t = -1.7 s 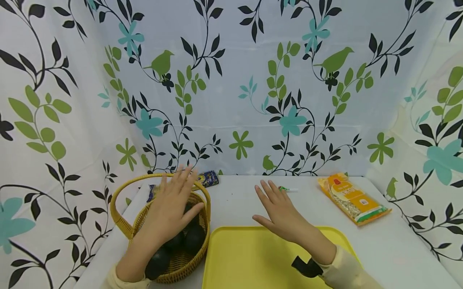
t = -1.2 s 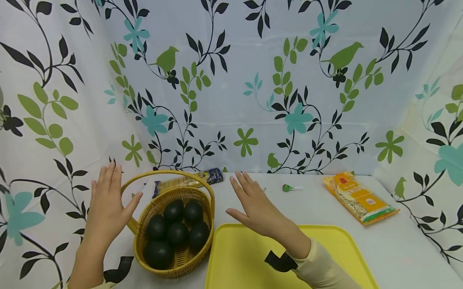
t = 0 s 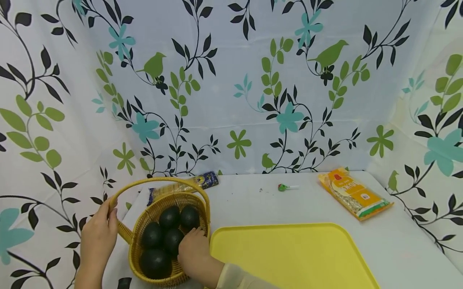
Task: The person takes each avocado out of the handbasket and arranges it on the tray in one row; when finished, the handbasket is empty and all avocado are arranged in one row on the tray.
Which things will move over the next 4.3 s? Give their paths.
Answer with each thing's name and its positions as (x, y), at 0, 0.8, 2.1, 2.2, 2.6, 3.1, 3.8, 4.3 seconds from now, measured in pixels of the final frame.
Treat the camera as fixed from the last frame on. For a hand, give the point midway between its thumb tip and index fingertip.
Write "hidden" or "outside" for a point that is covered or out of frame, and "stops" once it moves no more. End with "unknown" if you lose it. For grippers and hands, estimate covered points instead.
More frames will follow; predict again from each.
dark green avocado: hidden hidden (244, 181) (248, 181) (254, 182) (248, 199) (227, 229) (224, 233)
right hand: (183, 241) (182, 240) (237, 181) (240, 179) (248, 180) (242, 198) (223, 229) (219, 233)

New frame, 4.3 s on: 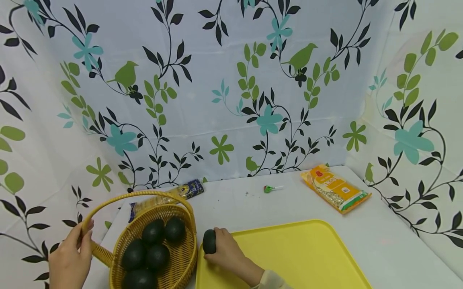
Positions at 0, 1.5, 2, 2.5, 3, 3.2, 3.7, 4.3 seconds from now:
right hand: (206, 242) (201, 245) (193, 231) (157, 244) (149, 263) (151, 265) (151, 260) (151, 257)

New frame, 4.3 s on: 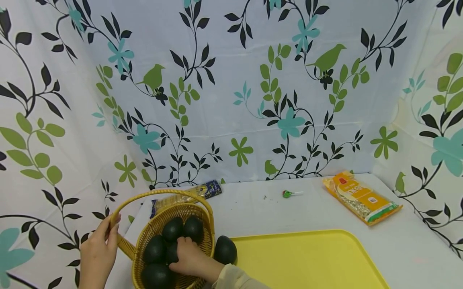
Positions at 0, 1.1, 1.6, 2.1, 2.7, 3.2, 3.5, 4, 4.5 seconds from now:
dark green avocado: (173, 253) (174, 253) (173, 245) (176, 237) (197, 218) (240, 203) (249, 205) (253, 213) (253, 227)
right hand: (170, 253) (169, 252) (167, 241) (170, 235) (190, 215) (233, 201) (243, 202) (248, 210) (246, 225)

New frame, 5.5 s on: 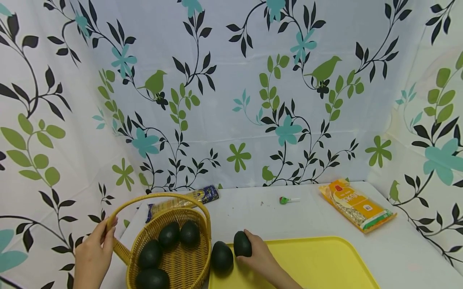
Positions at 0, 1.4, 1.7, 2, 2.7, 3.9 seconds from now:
right hand: (237, 244) (235, 244) (235, 243) (236, 239) (231, 231) (181, 231)

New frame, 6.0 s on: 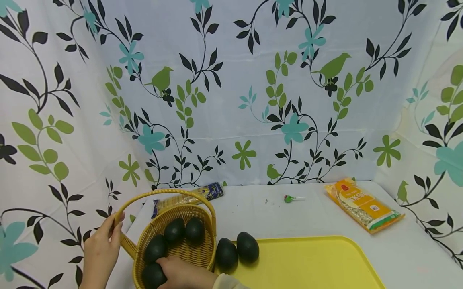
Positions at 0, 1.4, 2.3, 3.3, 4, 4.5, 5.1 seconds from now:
dark green avocado: (155, 275) (182, 238) (262, 210) (272, 236) (269, 243) stops
right hand: (151, 278) (179, 235) (257, 207) (266, 232) (262, 240) (261, 239) (261, 236)

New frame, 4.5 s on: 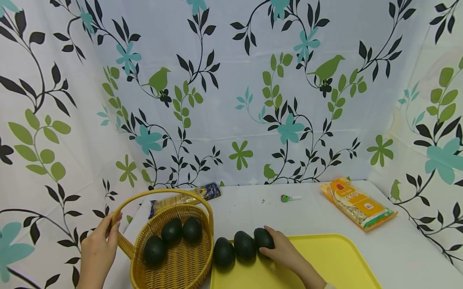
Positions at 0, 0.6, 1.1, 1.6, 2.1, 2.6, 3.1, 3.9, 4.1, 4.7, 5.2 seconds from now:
dark green avocado: (192, 230) (192, 230) (192, 230) (192, 230) (192, 230) (192, 230) (187, 227) (186, 227) (185, 225) (178, 212) (237, 183)
right hand: (257, 237) (258, 234) (248, 216) (197, 209) (171, 220) (177, 228) (181, 231) (179, 228) (177, 224) (169, 216) (227, 184)

